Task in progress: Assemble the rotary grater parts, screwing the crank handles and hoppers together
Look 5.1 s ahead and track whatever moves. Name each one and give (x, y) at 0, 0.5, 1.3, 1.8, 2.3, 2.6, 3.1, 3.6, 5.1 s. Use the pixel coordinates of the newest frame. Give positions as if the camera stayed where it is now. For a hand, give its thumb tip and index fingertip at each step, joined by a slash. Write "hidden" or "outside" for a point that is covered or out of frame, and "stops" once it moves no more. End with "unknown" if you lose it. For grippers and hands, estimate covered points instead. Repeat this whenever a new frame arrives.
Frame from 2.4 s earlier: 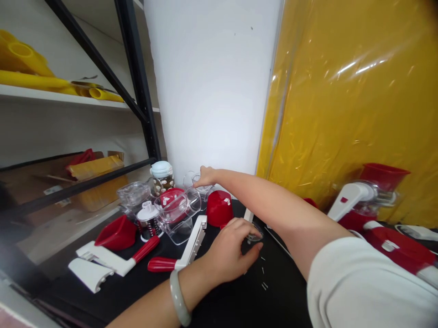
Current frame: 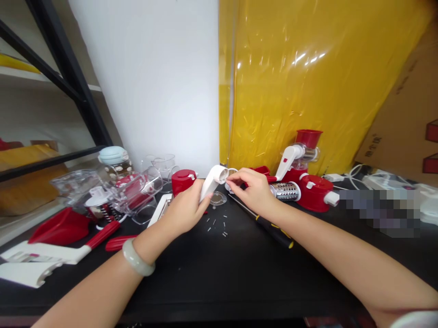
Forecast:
white crank handle: (210, 183) (211, 184) (212, 185) (210, 182) (199, 180) (193, 179) (198, 183) (198, 186) (201, 184)
black and yellow screwdriver: (258, 218) (258, 218) (258, 218) (258, 218) (259, 218) (284, 187) (275, 185) (271, 189) (267, 194)
left hand: (213, 194)/(206, 193) (212, 196)/(205, 194) (212, 196)/(205, 195) (209, 193)/(203, 189) (206, 189)/(199, 188) (201, 186)/(194, 187) (202, 190)/(195, 191) (203, 192)/(195, 190) (202, 191)/(193, 188)
right hand: (230, 182)/(227, 183) (228, 183)/(227, 183) (229, 182)/(229, 185) (234, 173)/(231, 168) (264, 228)/(270, 227) (291, 197)/(297, 191) (283, 194)/(278, 186) (280, 196)/(274, 188) (274, 200)/(273, 195)

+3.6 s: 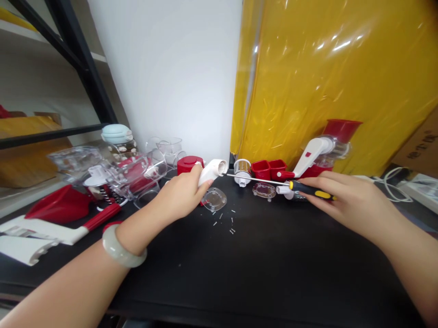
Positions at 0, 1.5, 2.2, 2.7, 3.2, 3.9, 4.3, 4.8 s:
right hand: (305, 195)/(298, 185) (298, 198)/(296, 193) (301, 199)/(299, 191) (309, 197)/(302, 198) (306, 193)/(317, 186) (302, 196)/(298, 184) (305, 196)/(297, 185) (310, 194)/(313, 188)

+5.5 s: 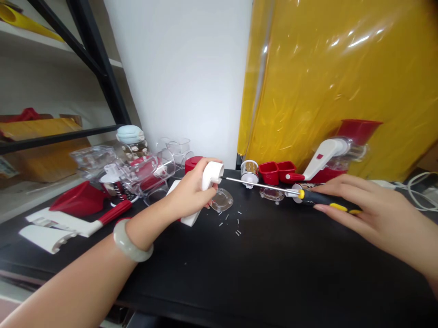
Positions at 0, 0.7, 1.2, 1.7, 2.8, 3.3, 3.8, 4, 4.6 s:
black and yellow screwdriver: (301, 194) (303, 194) (306, 192) (303, 195) (297, 195) (299, 195) (302, 195) (302, 196) (302, 204)
right hand: (321, 207)/(315, 194) (318, 207)/(315, 193) (321, 198)/(321, 190) (324, 207)/(316, 192) (317, 208)/(310, 194) (322, 205)/(314, 188) (315, 204)/(310, 182) (317, 207)/(310, 192) (313, 210)/(332, 230)

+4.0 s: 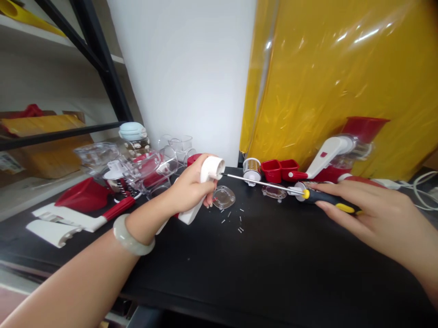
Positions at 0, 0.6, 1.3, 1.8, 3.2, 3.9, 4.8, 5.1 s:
right hand: (321, 205)/(313, 189) (317, 207)/(336, 228) (318, 206)/(316, 197) (318, 206)/(323, 194) (324, 198)/(332, 170) (315, 207)/(312, 210) (317, 205)/(323, 193) (328, 205)/(331, 206)

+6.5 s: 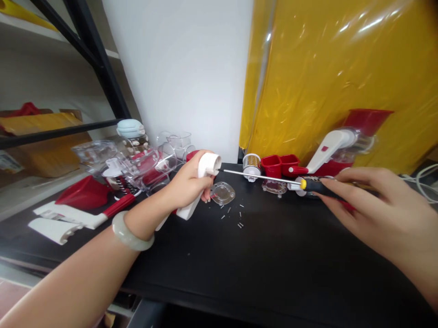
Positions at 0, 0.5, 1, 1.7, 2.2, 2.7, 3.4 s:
black and yellow screwdriver: (303, 184) (299, 185) (302, 187) (311, 188) (302, 193) stops
right hand: (325, 192)/(325, 182) (318, 199)/(311, 185) (328, 201)/(320, 191) (342, 200)/(332, 195) (318, 208)/(319, 190) (318, 208)/(311, 192) (321, 206)/(315, 191)

